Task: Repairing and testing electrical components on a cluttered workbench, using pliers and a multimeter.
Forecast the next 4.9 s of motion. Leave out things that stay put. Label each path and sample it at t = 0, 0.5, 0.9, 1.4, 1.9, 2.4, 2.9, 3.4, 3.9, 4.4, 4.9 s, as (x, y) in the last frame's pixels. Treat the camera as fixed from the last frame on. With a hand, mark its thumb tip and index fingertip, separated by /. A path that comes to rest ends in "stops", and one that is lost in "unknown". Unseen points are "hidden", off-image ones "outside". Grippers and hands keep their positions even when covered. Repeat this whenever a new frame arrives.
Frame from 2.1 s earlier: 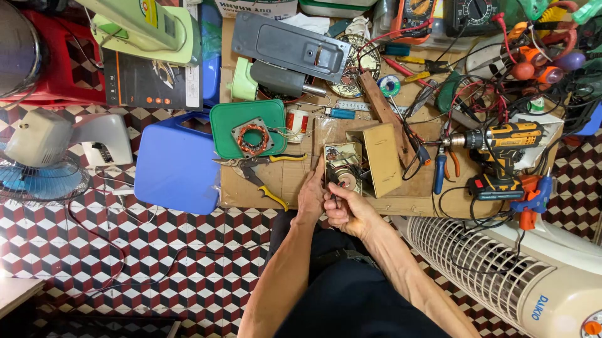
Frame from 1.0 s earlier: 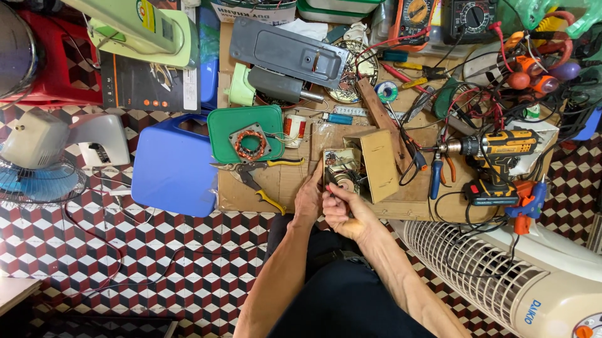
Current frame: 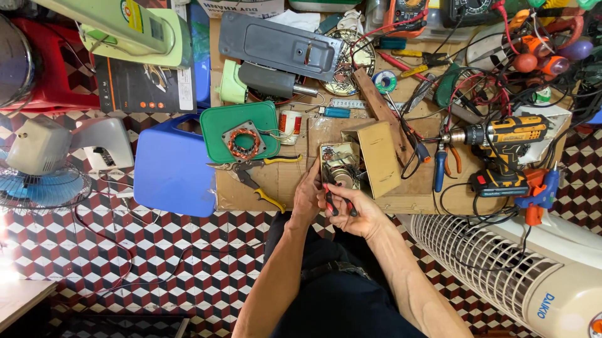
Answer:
red and black handled pliers: (332, 191) (334, 187) (335, 184) (336, 184) (325, 194) (346, 204) (330, 204) (328, 199) (329, 189) stops
left hand: (326, 189)/(321, 155) (327, 188)/(320, 154) (333, 186)/(320, 152) (332, 185)/(321, 159) (338, 182)/(322, 171) (345, 176)/(325, 156) (330, 188)/(321, 161) (311, 170)/(318, 164) (324, 188)/(318, 161) (318, 184)/(313, 150) (329, 190)/(324, 141)
right hand: (331, 185)/(326, 189) (335, 181)/(330, 185) (335, 181)/(333, 192) (334, 181)/(333, 191) (322, 209)/(326, 223) (343, 211)/(337, 220) (332, 197)/(325, 202) (330, 189)/(319, 194) (328, 187)/(325, 198) (330, 182)/(325, 190) (326, 185)/(326, 198)

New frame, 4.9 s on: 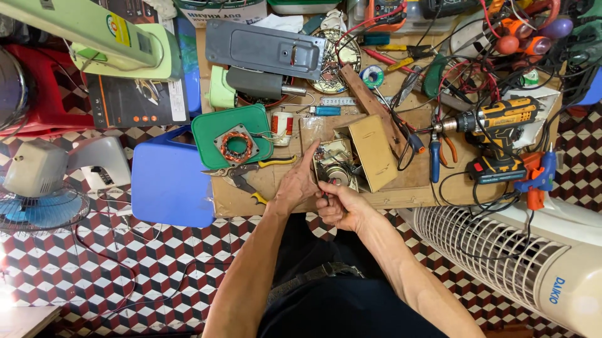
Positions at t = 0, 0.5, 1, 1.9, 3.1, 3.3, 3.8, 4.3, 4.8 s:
left hand: (325, 188)/(315, 140) (324, 190)/(317, 140) (326, 190)/(317, 142) (327, 193)/(318, 144) (328, 197)/(316, 145) (329, 196)/(309, 144) stops
right hand: (321, 182)/(322, 195) (322, 187)/(326, 199) (330, 190)/(337, 194) (337, 190)/(340, 196) (324, 199)/(335, 203) (329, 201)/(338, 207) (331, 204)/(334, 215) (329, 197)/(332, 206) (331, 192)/(336, 202)

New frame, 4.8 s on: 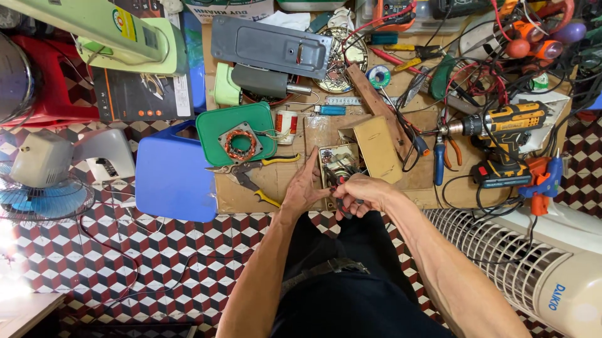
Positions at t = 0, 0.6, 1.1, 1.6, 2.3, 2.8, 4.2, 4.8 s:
red and black handled pliers: (341, 188) (341, 187) (341, 184) (342, 184) (338, 184) (340, 187) (358, 200) (354, 211)
left hand: (332, 193)/(313, 145) (333, 193)/(314, 142) (338, 194)/(318, 144) (338, 191)/(316, 143) (341, 187)/(323, 146) (330, 191)/(325, 149) (333, 192)/(314, 149) (328, 186)/(332, 177)
right hand: (336, 191)/(341, 201) (338, 194)/(338, 204) (336, 188)/(340, 198) (331, 182)/(341, 195) (339, 189)/(349, 193) (332, 194)/(335, 199) (348, 208)/(348, 218) (348, 219)/(346, 228)

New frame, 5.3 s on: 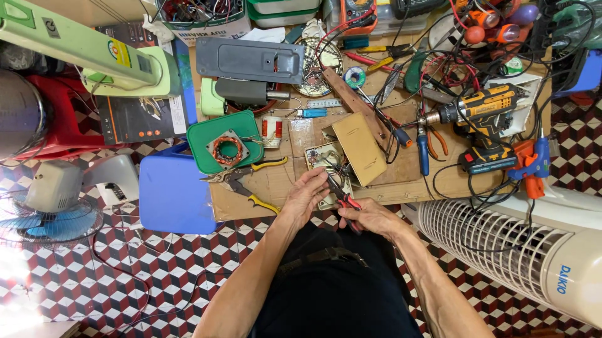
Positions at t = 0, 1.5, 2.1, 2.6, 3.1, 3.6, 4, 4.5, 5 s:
red and black handled pliers: (346, 201) (422, 158) stops
left hand: (322, 175)/(324, 170) (322, 169)/(318, 165) (323, 159)/(320, 156) (318, 158)/(322, 155) (323, 153)/(323, 155) (328, 159)/(330, 157) (329, 158)/(328, 158) (325, 158)/(329, 157) (339, 165)/(339, 161)
right hand: (339, 211)/(338, 216) (347, 163)/(344, 152) (334, 166)/(333, 158) (333, 163)/(333, 158) (336, 162)/(337, 159) (339, 160)/(342, 158) (340, 159)/(344, 157) (342, 161)/(341, 156) (349, 162)/(346, 159)

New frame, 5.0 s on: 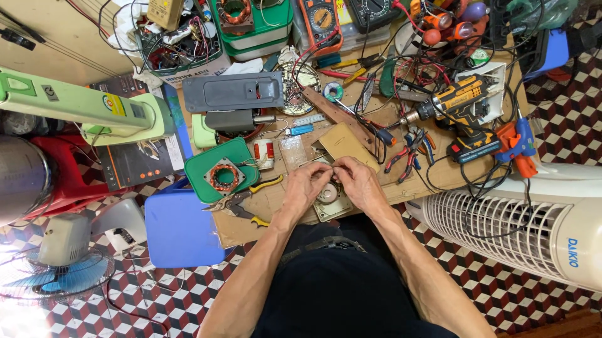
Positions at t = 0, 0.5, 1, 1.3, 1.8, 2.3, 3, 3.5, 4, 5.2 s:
left hand: (330, 173)/(329, 170) (329, 170)/(331, 170) (326, 169)/(328, 170) (326, 169)/(327, 170) (330, 171)/(330, 169) (336, 173)/(335, 174) (260, 149)/(268, 146) (259, 147)/(264, 152) (294, 166)/(297, 172) (315, 201)/(310, 195)
right hand: (338, 169)/(335, 166) (339, 168)/(337, 166) (337, 169)/(335, 168) (337, 168)/(334, 168) (337, 168)/(335, 167) (343, 172)/(341, 173) (347, 174)/(345, 172) (350, 175)/(345, 173) (356, 173)/(350, 171) (353, 187)/(373, 157)

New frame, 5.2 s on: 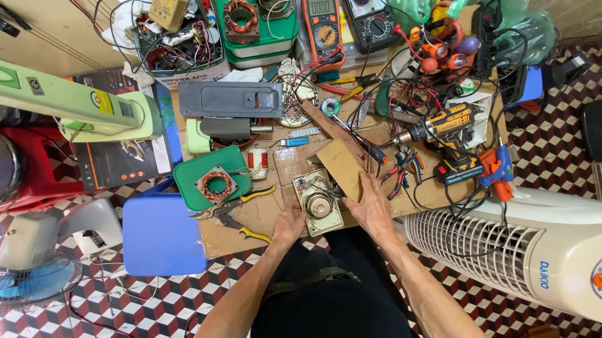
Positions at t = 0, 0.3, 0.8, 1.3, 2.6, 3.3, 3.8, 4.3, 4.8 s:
cream panel with round speaker: (318, 202) (307, 203) (312, 200) (321, 195) (320, 193) (324, 192) (317, 192) (312, 189) (311, 186)
tan plastic casing: (340, 169) (337, 169) (336, 172) (345, 160) (334, 155) stops
left hand: (304, 212)/(299, 205) (295, 213)/(287, 206) (298, 207)/(289, 196) (308, 205)/(300, 197) (299, 198)/(284, 187) (312, 185)/(309, 181) (300, 177)/(304, 180) stops
right hand: (344, 200)/(365, 172) (352, 191)/(359, 172) (360, 188)/(362, 173) (368, 183)/(370, 169) (364, 202)/(365, 177) (345, 196)/(340, 190) (328, 186)/(321, 181) (313, 182)/(317, 177) (313, 182)/(317, 180)

